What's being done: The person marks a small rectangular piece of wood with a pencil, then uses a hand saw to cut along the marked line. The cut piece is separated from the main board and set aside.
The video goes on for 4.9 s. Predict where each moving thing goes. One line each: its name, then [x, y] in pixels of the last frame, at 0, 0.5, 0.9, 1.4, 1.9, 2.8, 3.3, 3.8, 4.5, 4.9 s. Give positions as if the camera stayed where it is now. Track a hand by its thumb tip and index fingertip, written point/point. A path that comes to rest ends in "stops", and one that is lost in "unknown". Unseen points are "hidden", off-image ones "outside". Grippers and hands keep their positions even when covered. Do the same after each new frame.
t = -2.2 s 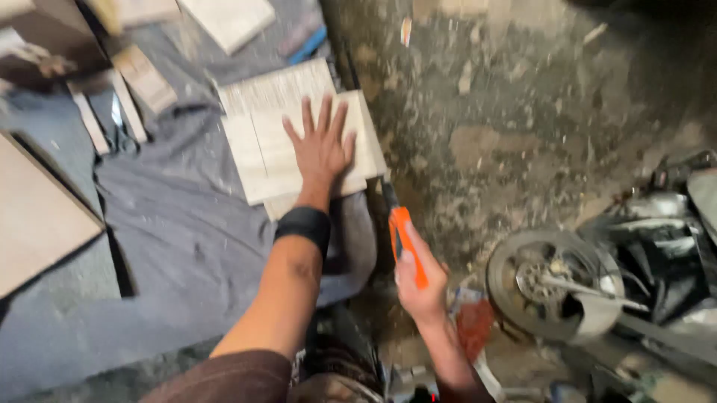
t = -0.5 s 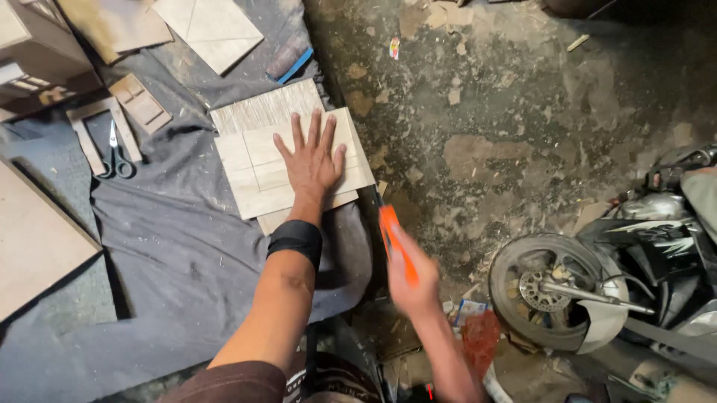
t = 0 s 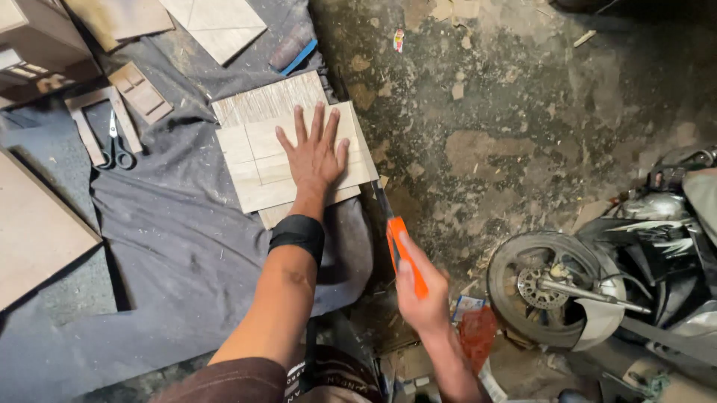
orange-handled hand saw: [392, 217] [394, 225] [387, 198] [381, 184] [383, 178] [379, 167] [376, 161] [374, 156] [371, 128] [420, 51]
right hand: [400, 249]/[401, 224] [403, 256]/[404, 228] [395, 231]/[396, 208] [389, 216]/[390, 196] [391, 212]/[390, 193] [389, 192]/[389, 175] [387, 180]/[388, 161] [385, 163]/[385, 149] [378, 71]/[381, 101] outside/[476, 8]

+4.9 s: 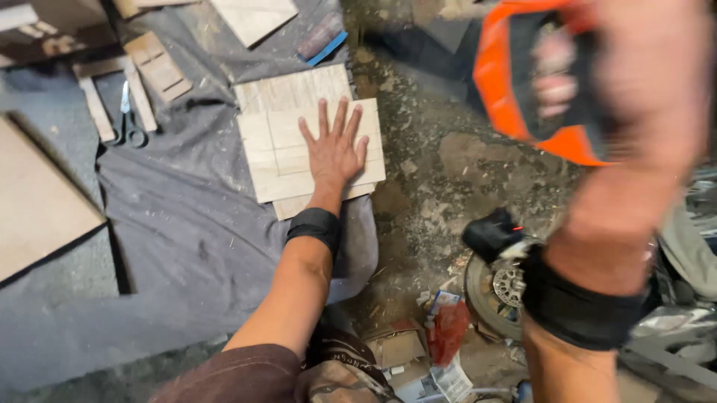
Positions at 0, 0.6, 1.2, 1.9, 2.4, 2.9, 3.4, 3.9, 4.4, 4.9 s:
orange-handled hand saw: [487, 78] [479, 235] [438, 251] [420, 211] [422, 207] [401, 209] [394, 207] [394, 209] [397, 210] [391, 204]
small pencil-marked plywood piece: [311, 150] [313, 151] [363, 187] [359, 174] [365, 178] [362, 177] stops
left hand: [365, 136]/[358, 102] [336, 180]/[333, 120] [366, 197]/[326, 166] [359, 164]/[336, 137] [368, 137]/[365, 112] [372, 114]/[358, 111] stops
right hand: [575, 8]/[551, 49] [486, 242]/[494, 217] [440, 270]/[452, 245] [418, 238]/[433, 215] [431, 255]/[438, 226] [409, 260]/[417, 232] [403, 261]/[412, 234] [406, 261]/[413, 233] [410, 267]/[416, 239] [405, 257]/[413, 230]

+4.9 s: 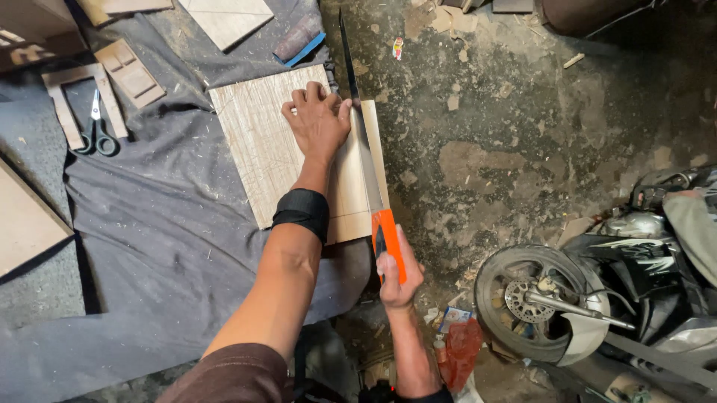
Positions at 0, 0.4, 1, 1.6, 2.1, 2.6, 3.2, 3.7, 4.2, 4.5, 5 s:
orange-handled hand saw: [375, 199] [370, 179] [369, 173] [374, 200] [374, 189] [376, 190] [375, 191] [376, 181] [370, 136] [369, 161] [373, 141]
left hand: [350, 104]/[340, 106] [348, 104]/[336, 106] [347, 104]/[337, 107] [349, 103]/[336, 104] [348, 102]/[336, 105] [348, 101]/[336, 103] [348, 103]/[335, 105] [350, 101]/[337, 103] [349, 100]/[337, 103] [351, 101]/[339, 102] [332, 123]/[333, 83]
right hand: [392, 256]/[400, 227] [382, 237]/[389, 209] [381, 230]/[389, 202] [386, 254]/[394, 226] [384, 240]/[391, 211] [385, 248]/[393, 219] [383, 241]/[392, 215] [384, 226]/[388, 202] [376, 199]/[380, 175] [381, 221]/[383, 197] [379, 193]/[383, 165]

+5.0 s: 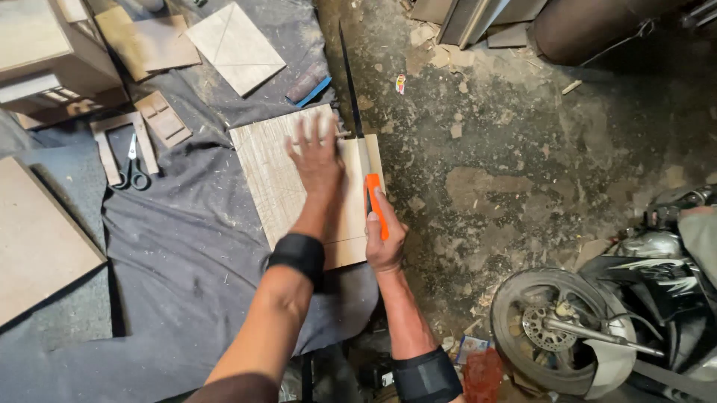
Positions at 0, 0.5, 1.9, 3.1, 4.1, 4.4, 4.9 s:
orange-handled hand saw: [367, 168] [366, 167] [365, 167] [370, 166] [364, 180] [366, 186] [365, 173]
left hand: [333, 155]/[333, 120] [346, 170]/[333, 144] [314, 153]/[278, 120] [329, 176]/[320, 151] [341, 169]/[334, 143] stops
right hand: [375, 213]/[378, 189] [377, 212]/[377, 185] [378, 212]/[381, 186] [383, 208]/[383, 183] [375, 223]/[378, 198] [375, 234]/[379, 209] [371, 219]/[376, 197]

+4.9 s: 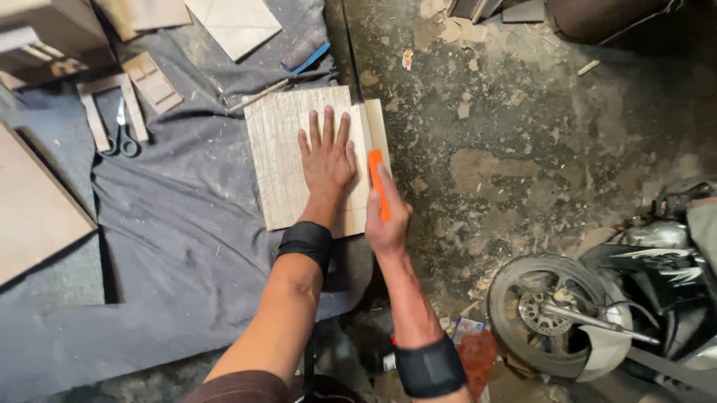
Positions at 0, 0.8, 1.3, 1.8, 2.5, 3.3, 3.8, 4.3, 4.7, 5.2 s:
orange-handled hand saw: [371, 146] [375, 141] [378, 138] [382, 147] [397, 197] [390, 159] [387, 155] [394, 158] [390, 174] [398, 206]
small pencil-marked plywood piece: [345, 170] [347, 160] [348, 159] [353, 164] [352, 152] [354, 155] [355, 165] [353, 141] [356, 176] [352, 155]
left hand: [347, 144]/[343, 113] [352, 142]/[347, 111] [356, 141]/[352, 111] [358, 141]/[354, 110] [356, 138]/[352, 110] [358, 134]/[353, 105] [358, 138]/[355, 109] [359, 138]/[355, 110] [362, 147]/[358, 118] [355, 143]/[351, 115]
right hand: [375, 195]/[381, 172] [383, 200]/[388, 179] [386, 195]/[390, 174] [386, 194]/[391, 170] [408, 253]/[411, 223] [395, 204]/[398, 183] [393, 206]/[397, 182] [400, 221]/[402, 198] [394, 209]/[398, 187] [407, 252]/[411, 223]

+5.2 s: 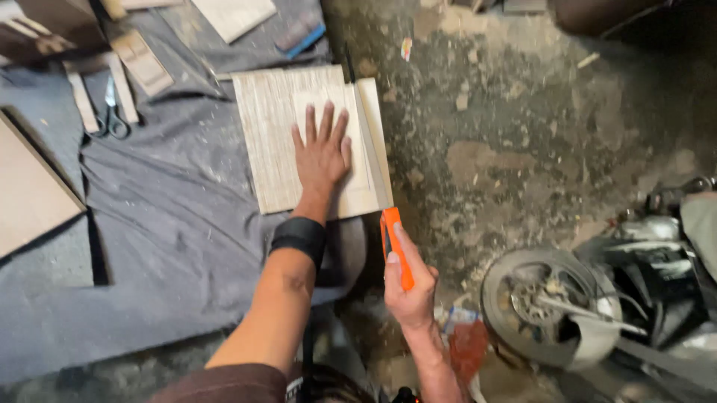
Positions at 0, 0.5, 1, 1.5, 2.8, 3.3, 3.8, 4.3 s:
orange-handled hand saw: [385, 203] [391, 197] [391, 210] [392, 196] [385, 184] [385, 216] [391, 205] [380, 160]
right hand: [393, 250]/[398, 221] [397, 248]/[400, 221] [398, 253]/[399, 229] [396, 242]/[394, 219] [388, 231]/[396, 201] [389, 255]/[396, 228] [394, 251]/[399, 227] [384, 197]/[388, 176]

